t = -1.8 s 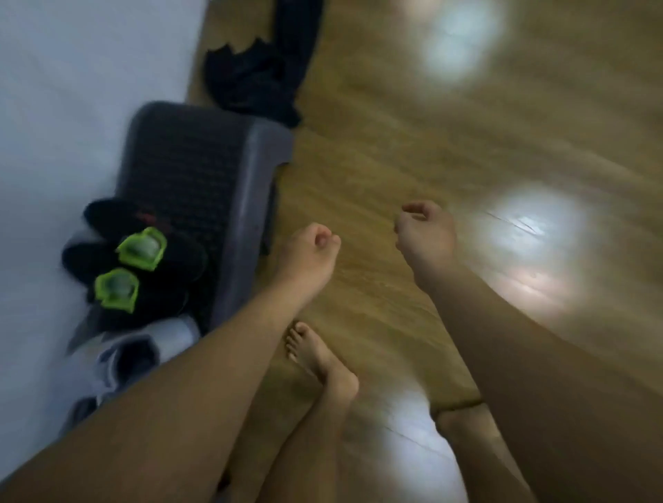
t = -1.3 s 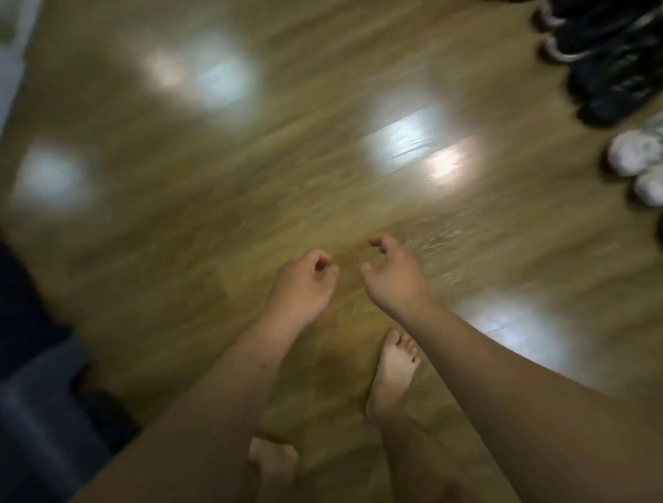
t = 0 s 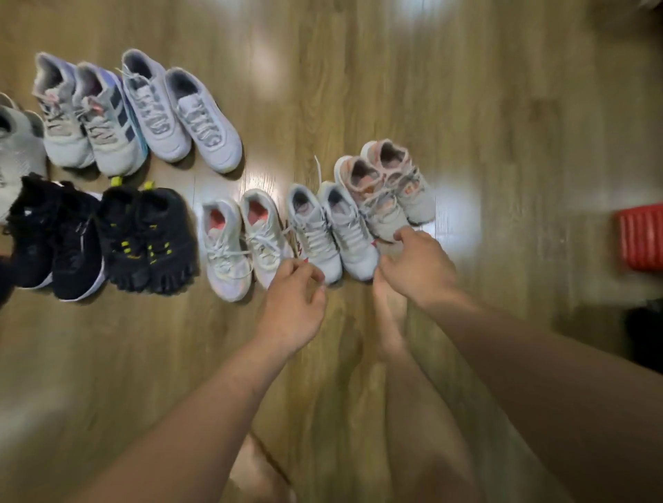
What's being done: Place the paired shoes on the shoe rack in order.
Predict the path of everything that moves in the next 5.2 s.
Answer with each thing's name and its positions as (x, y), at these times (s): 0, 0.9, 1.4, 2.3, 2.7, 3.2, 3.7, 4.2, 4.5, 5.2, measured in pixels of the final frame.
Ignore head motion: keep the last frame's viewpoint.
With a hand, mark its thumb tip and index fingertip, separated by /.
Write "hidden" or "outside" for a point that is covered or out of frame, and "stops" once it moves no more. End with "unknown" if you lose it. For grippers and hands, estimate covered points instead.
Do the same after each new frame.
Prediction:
pair of beige and peach sneakers: (385, 190) (399, 177) (160, 352) outside outside outside outside outside outside outside
left hand: (322, 285)/(323, 277) (346, 234)/(347, 233) (207, 389)/(190, 390) outside outside outside outside outside outside outside
right hand: (384, 252)/(395, 236) (396, 173)/(398, 169) (193, 345)/(179, 365) outside outside outside outside outside outside outside

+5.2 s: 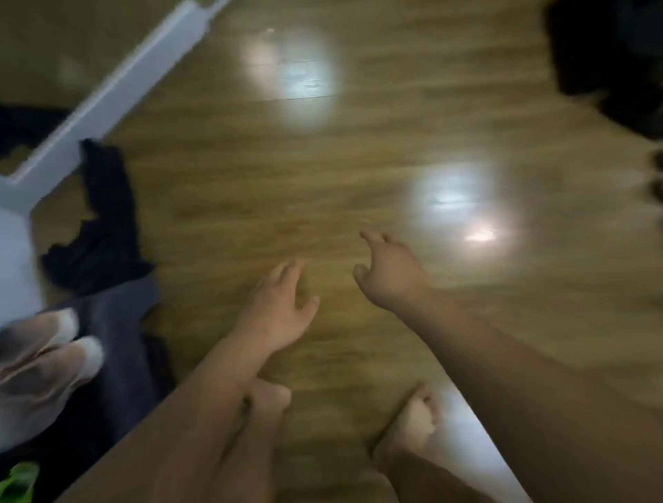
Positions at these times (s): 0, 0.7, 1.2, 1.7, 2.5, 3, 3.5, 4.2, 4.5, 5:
pair of white sneakers with red logos: outside outside outside outside outside (629, 302) (406, 442) outside outside outside
left hand: (319, 292)/(303, 255) outside outside outside outside outside outside outside outside outside
right hand: (356, 265)/(365, 226) outside outside outside outside outside/(648, 310) (433, 472)/(423, 466) outside outside outside

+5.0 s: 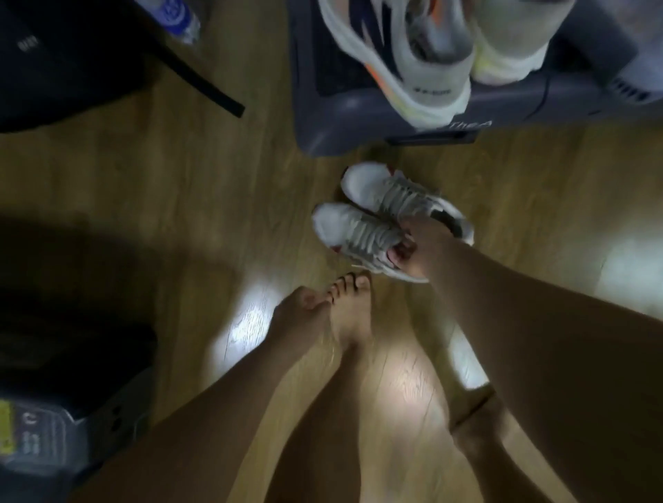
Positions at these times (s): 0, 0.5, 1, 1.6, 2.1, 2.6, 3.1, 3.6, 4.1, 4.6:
left hand: (332, 304)/(326, 302) (393, 300)/(394, 311) outside/(571, 476) outside outside outside outside outside outside outside
right hand: (399, 222)/(393, 223) (434, 301)/(426, 298) outside/(622, 499) outside outside outside outside outside outside outside

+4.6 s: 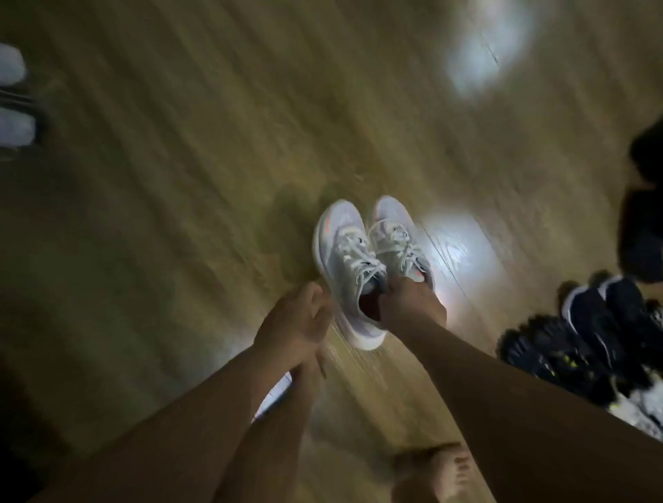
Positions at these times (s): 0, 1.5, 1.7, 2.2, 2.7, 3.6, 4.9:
pair of white sneakers with coral insoles: (373, 268) (67, 8) outside (51, 13) stops
left hand: (331, 299)/(324, 298) outside outside outside (185, 70)/(188, 54) (543, 346)/(537, 328) (626, 336)/(589, 323)
right hand: (391, 288)/(391, 290) outside outside outside (274, 101)/(333, 78) (586, 441)/(584, 438) (608, 363)/(602, 359)

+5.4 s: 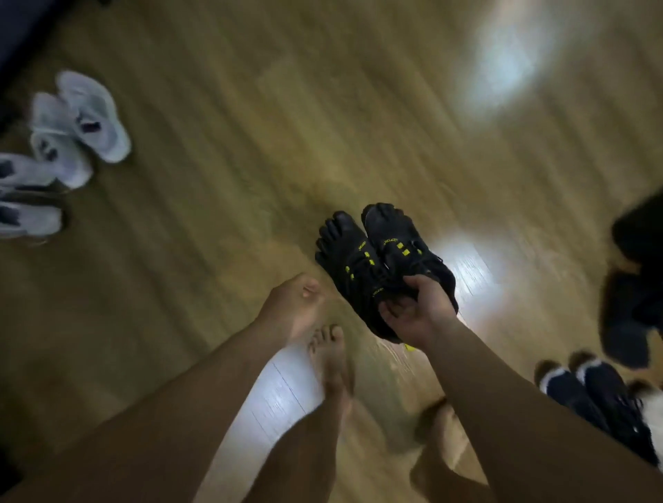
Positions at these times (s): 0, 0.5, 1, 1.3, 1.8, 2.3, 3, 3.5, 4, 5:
pair of black and yellow toe shoes: (383, 272) (275, 185) (204, 117) (130, 64) (139, 51) stops
pair of black sneakers with white soles: (599, 404) (599, 404) (599, 404) (599, 404) (599, 404) (599, 404) (599, 404) (599, 404) (597, 410) (570, 401)
pair of black slip-on shoes with red tips: (632, 316) (632, 316) (632, 316) (632, 316) (632, 316) (632, 316) (632, 316) (632, 316) (632, 316) outside
left hand: (320, 290)/(323, 287) (180, 208)/(185, 211) (110, 171)/(115, 177) (56, 173)/(60, 178) (115, 101)/(121, 99) (374, 332)/(386, 313) (504, 417)/(506, 405) (639, 400)/(634, 387) outside outside
right hand: (397, 282)/(389, 282) (252, 150)/(252, 159) (134, 63)/(139, 74) (71, 20)/(79, 28) (213, 83)/(218, 94) (461, 419)/(460, 409) outside outside (645, 444)/(646, 445) (607, 411)/(606, 407)

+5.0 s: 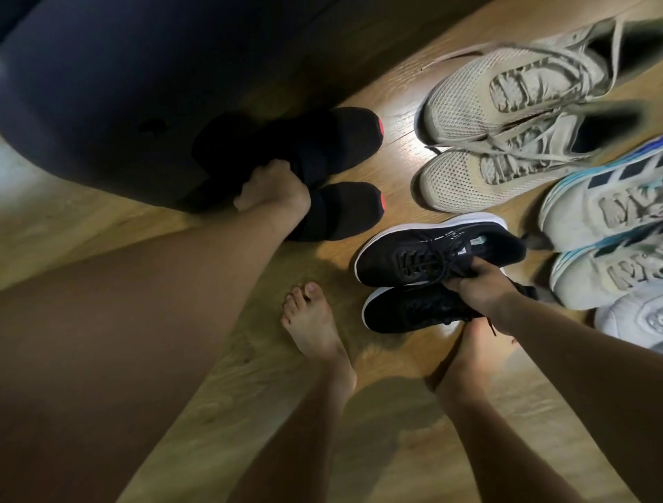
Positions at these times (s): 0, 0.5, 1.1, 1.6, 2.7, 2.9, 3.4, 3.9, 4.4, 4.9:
pair of black sneakers with white soles: (437, 276) (436, 276) (419, 313) (233, 424) outside outside outside outside stops
pair of black slip-on shoes with red tips: (302, 174) (307, 185) (243, 327) outside outside outside outside stops
left hand: (287, 174)/(277, 172) (306, 201)/(299, 203) (189, 390)/(199, 370) outside unknown
right hand: (440, 282)/(442, 263) (440, 285)/(443, 271) (421, 360)/(426, 351) outside/(217, 501) outside outside outside outside outside outside

